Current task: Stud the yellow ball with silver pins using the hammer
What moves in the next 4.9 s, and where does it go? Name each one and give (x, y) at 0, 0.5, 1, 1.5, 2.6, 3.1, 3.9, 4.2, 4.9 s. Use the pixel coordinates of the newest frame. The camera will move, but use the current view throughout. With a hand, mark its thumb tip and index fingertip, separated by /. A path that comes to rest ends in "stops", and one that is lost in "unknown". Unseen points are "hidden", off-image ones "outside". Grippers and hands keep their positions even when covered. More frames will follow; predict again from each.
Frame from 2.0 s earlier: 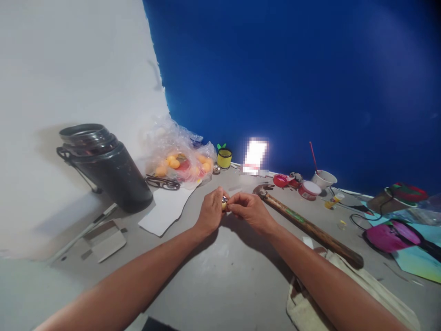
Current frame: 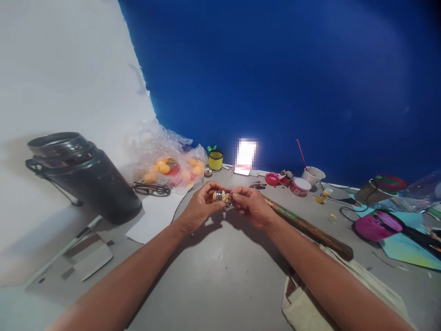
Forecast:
yellow ball with silver studs: (219, 196) (218, 199) (220, 202) (218, 200) (205, 186) (211, 191) (222, 200) (220, 200) (219, 203)
left hand: (228, 204)/(224, 191) (226, 205)/(224, 195) (225, 208)/(226, 199) (224, 207)/(224, 197) (214, 192)/(208, 181) (214, 189)/(215, 186) (231, 204)/(229, 199) (229, 205)/(228, 197) (229, 208)/(223, 199)
right hand: (231, 196)/(234, 198) (227, 199)/(229, 200) (226, 202)/(230, 203) (236, 187)/(238, 196) (200, 237)/(201, 238) (223, 211)/(219, 214) (234, 200)/(239, 201) (235, 200)/(235, 201) (228, 205)/(230, 203)

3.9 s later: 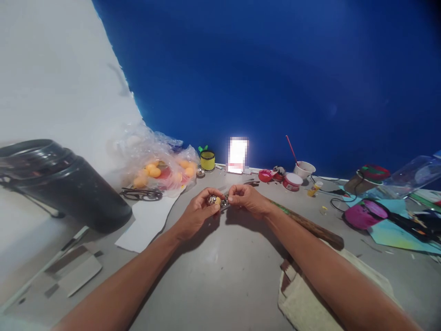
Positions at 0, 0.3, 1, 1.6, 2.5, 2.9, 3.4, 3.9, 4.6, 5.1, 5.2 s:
wooden-handled claw hammer: (292, 214) (292, 214) (292, 214) (292, 214) (292, 214) (292, 214) (292, 214) (290, 214) (267, 193) (269, 195) (267, 198)
left hand: (223, 204)/(221, 199) (222, 206)/(220, 197) (221, 208)/(216, 200) (217, 214)/(219, 206) (220, 214)/(220, 208) (219, 215)/(220, 209) (220, 213)/(220, 205) (223, 213)/(219, 203) (221, 206)/(216, 192) (217, 211)/(214, 190) (220, 210)/(216, 193)
right hand: (226, 200)/(232, 200) (227, 200)/(227, 200) (220, 206)/(222, 203) (217, 207)/(221, 208) (216, 212)/(220, 211) (216, 213)/(220, 211) (214, 203)/(221, 195) (248, 199)/(253, 193) (237, 190)/(243, 188) (237, 189)/(242, 187) (235, 195)/(241, 194)

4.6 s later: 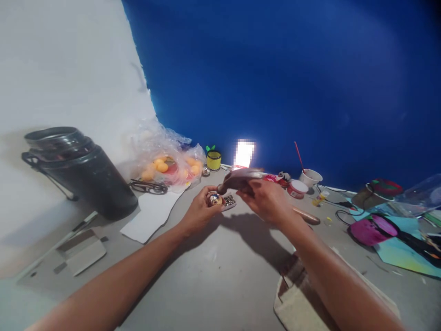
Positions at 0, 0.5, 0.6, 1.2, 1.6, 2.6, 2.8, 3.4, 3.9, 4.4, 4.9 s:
yellow ball with silver studs: (215, 199) (215, 200) (212, 201) (216, 200) (216, 202) (208, 200) (207, 201) (211, 204) (213, 207) (216, 209) (217, 210)
wooden-handled claw hammer: (272, 197) (274, 199) (272, 201) (275, 200) (274, 202) (293, 219) stops
left hand: (225, 206)/(221, 191) (220, 210)/(219, 189) (224, 209)/(220, 192) (226, 212)/(225, 199) (227, 210)/(225, 207) (214, 192)/(216, 196) (213, 188)/(215, 197) (218, 193)/(219, 201) (220, 194)/(221, 204) (222, 197)/(223, 209) (222, 197)/(223, 209)
right hand: (241, 191)/(247, 190) (242, 191)/(247, 189) (239, 196)/(245, 195) (242, 191)/(249, 192) (240, 194)/(246, 193) (254, 192)/(259, 192) (235, 196)/(235, 199) (231, 208)/(230, 209) (227, 202)/(229, 204) (228, 203)/(225, 204) (226, 204)/(226, 208)

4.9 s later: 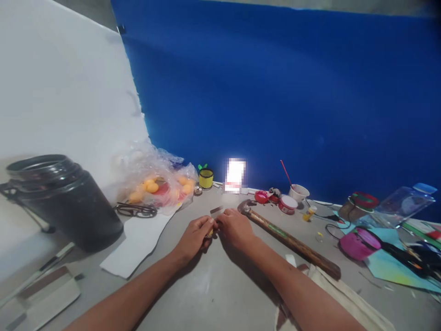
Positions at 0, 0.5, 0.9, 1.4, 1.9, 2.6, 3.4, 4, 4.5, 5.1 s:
yellow ball with silver studs: (209, 233) (209, 233) (209, 233) hidden hidden (210, 234) (203, 230) (204, 234) (205, 235) (211, 224)
small clear bag of silver pins: (216, 215) (216, 215) (216, 214) (221, 222) (214, 220) (206, 218) stops
left hand: (215, 219)/(215, 231) (216, 219)/(215, 231) (217, 220)/(215, 232) (213, 224)/(214, 224) (209, 221)/(209, 224) (221, 226)/(215, 236) (214, 221)/(210, 227) (217, 224)/(213, 229) (216, 222)/(214, 230) (217, 231)/(219, 218)
right hand: (219, 224)/(218, 229) (216, 223)/(214, 225) (217, 221)/(212, 221) (225, 206)/(225, 204) (230, 204)/(233, 202) (220, 219)/(215, 219) (214, 220)/(218, 224) (219, 217)/(216, 216) (214, 226)/(213, 224) (222, 218)/(225, 217)

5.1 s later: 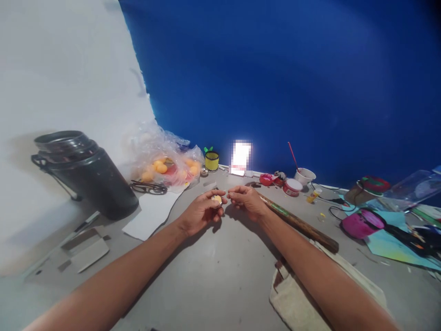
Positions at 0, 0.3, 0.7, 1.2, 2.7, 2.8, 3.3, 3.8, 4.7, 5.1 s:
yellow ball with silver studs: (216, 200) (218, 200) (219, 197) (217, 199) (215, 208) (215, 209) (216, 210) (215, 211) (216, 207) (216, 206)
left hand: (221, 205)/(224, 195) (224, 208)/(224, 194) (225, 204)/(223, 194) (224, 208)/(224, 193) (223, 214)/(217, 212) (223, 215)/(217, 213) (224, 216)/(216, 214) (221, 219)/(217, 214) (223, 215)/(222, 204) (222, 215)/(223, 202)
right hand: (227, 194)/(230, 194) (229, 195)/(230, 194) (230, 194)/(232, 193) (230, 195)/(231, 194) (219, 211)/(220, 210) (218, 212)/(220, 211) (218, 213)/(220, 212) (219, 213)/(220, 213) (224, 195)/(229, 202) (215, 206)/(224, 211)

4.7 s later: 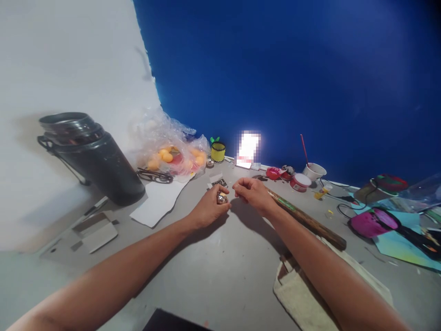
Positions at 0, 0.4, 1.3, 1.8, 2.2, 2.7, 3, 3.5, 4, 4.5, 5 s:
yellow ball with silver studs: (222, 198) (222, 197) (220, 194) (218, 193) (215, 189) (216, 191) (203, 183) (207, 185) (211, 183) (214, 180) (221, 193)
wooden-handled claw hammer: (296, 211) (296, 211) (293, 205) (272, 186) (267, 182) (275, 191) (292, 207) (283, 207) (286, 206) (286, 207) (289, 210)
left hand: (229, 207)/(228, 195) (228, 206)/(229, 194) (231, 201)/(228, 191) (227, 200)/(225, 190) (223, 198)/(223, 190) (221, 198)/(221, 190) (214, 183)/(210, 187) (212, 188)/(215, 189) (218, 186)/(216, 190) (220, 182)/(221, 186) (225, 191)/(224, 197)
right hand: (231, 187)/(236, 193) (221, 197)/(230, 202) (258, 186)/(261, 184) (240, 181)/(243, 179) (240, 181)/(240, 177) (242, 185)/(242, 179) (252, 189)/(253, 186) (250, 187)/(253, 185) (251, 184)/(251, 184) (245, 183)/(243, 185) (230, 192)/(228, 192)

